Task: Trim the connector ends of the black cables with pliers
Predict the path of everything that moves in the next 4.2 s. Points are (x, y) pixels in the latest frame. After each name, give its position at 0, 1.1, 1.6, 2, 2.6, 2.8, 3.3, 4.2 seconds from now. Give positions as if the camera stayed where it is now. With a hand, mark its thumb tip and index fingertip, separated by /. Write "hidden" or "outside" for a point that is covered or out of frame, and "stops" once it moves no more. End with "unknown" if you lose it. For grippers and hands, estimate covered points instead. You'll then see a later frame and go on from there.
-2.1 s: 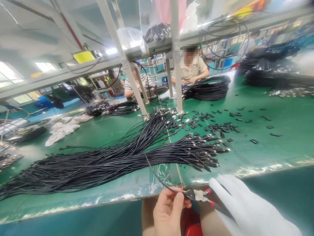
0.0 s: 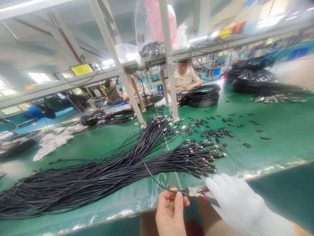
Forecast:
cutting pliers with red and black handles: (203, 194) (199, 192) (198, 197) (197, 198) (195, 195) (196, 196) (200, 197) (197, 197)
single black cable with connector: (157, 183) (163, 183) (168, 188) (167, 189) (164, 191) (164, 190) (159, 187) (157, 184)
left hand: (182, 191)/(177, 191) (176, 198)/(176, 194) (179, 205)/(181, 203) (178, 207)/(178, 207) (176, 205)/(175, 205) (175, 202)/(174, 202) (173, 194)/(172, 197) (172, 193)/(173, 191)
right hand: (211, 191)/(212, 189) (209, 183)/(199, 167) (213, 182)/(195, 169) (208, 182)/(194, 171) (207, 176)/(206, 184) (208, 183)/(208, 190) (207, 193)/(203, 182) (199, 194)/(203, 187)

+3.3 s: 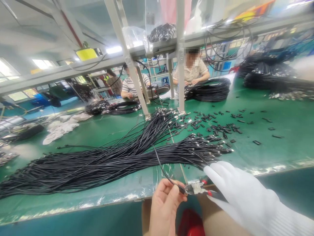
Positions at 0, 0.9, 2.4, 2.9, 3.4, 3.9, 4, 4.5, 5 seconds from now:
cutting pliers with red and black handles: (205, 188) (202, 188) (200, 185) (206, 187) (202, 184) (197, 180) (197, 179) (200, 183) (205, 188)
single black cable with connector: (165, 176) (164, 173) (160, 174) (163, 176) (158, 179) (160, 175) (160, 174) (158, 175) (166, 177)
left hand: (181, 183)/(178, 186) (179, 182)/(179, 180) (175, 181)/(175, 182) (182, 187)/(181, 182) (178, 184)/(179, 180) (174, 179)/(177, 173) (174, 179)/(178, 173) (177, 180)/(178, 176) (178, 185)/(179, 188)
right hand: (213, 185)/(209, 174) (205, 185)/(209, 179) (203, 184)/(206, 176) (209, 184)/(213, 183) (206, 185)/(208, 179) (208, 173)/(209, 179) (209, 173)/(207, 178) (211, 176)/(211, 183) (209, 181)/(207, 172)

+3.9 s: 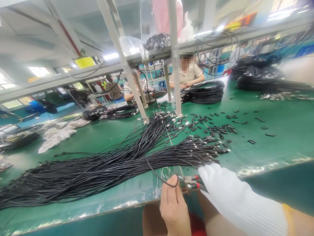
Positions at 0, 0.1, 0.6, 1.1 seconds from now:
cutting pliers with red and black handles: (197, 182) (196, 181) (199, 184) (204, 189)
left hand: (173, 182)/(177, 176) (174, 182)/(178, 176) (176, 183)/(177, 179) (177, 187)/(178, 191)
right hand: (207, 174)/(208, 180) (208, 174)/(206, 179) (210, 177)/(209, 184) (207, 182)/(205, 173)

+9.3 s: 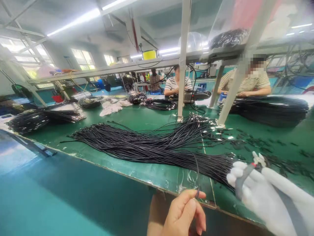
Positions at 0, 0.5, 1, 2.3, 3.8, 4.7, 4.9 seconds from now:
cutting pliers with red and black handles: hidden (223, 192) (209, 188) (204, 187) (194, 180) stops
single black cable with connector: (198, 184) (202, 192) (196, 179) (199, 207) (186, 189) stops
left hand: (196, 194)/(205, 195) (195, 211)/(204, 212) (180, 202)/(184, 198) (195, 222)/(198, 231) (179, 201)/(185, 197) (177, 197)/(185, 205) (177, 197)/(184, 208)

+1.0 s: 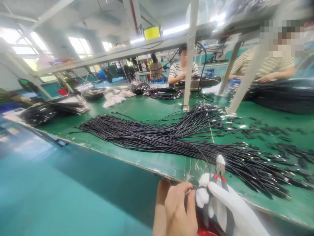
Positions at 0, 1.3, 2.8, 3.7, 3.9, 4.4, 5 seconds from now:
cutting pliers with red and black handles: (219, 178) (213, 177) (203, 170) (202, 171) (203, 170) (205, 169) (208, 168)
single black cable with connector: (204, 169) (207, 196) (193, 179) (192, 178) (192, 179) (194, 179) (195, 179)
left hand: (188, 190)/(192, 186) (204, 209)/(207, 219) (186, 189)/(192, 186) (184, 185)/(192, 193) (184, 185)/(191, 196) (192, 187)/(193, 194) (187, 190)/(192, 197)
right hand: (206, 185)/(194, 185) (207, 183)/(203, 190) (196, 180)/(195, 184) (195, 179)/(193, 184) (195, 180)/(191, 183) (195, 177)/(194, 182) (197, 176)/(196, 180)

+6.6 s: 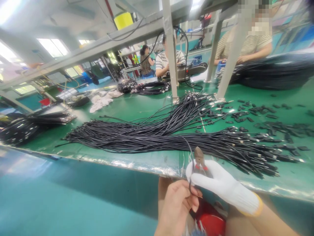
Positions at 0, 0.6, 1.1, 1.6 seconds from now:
left hand: (193, 193)/(194, 194) (194, 184)/(195, 187) (189, 187)/(187, 184) (183, 186)/(184, 206)
right hand: (191, 177)/(192, 181) (190, 173)/(191, 177) (190, 178)/(189, 181) (187, 173)/(185, 175)

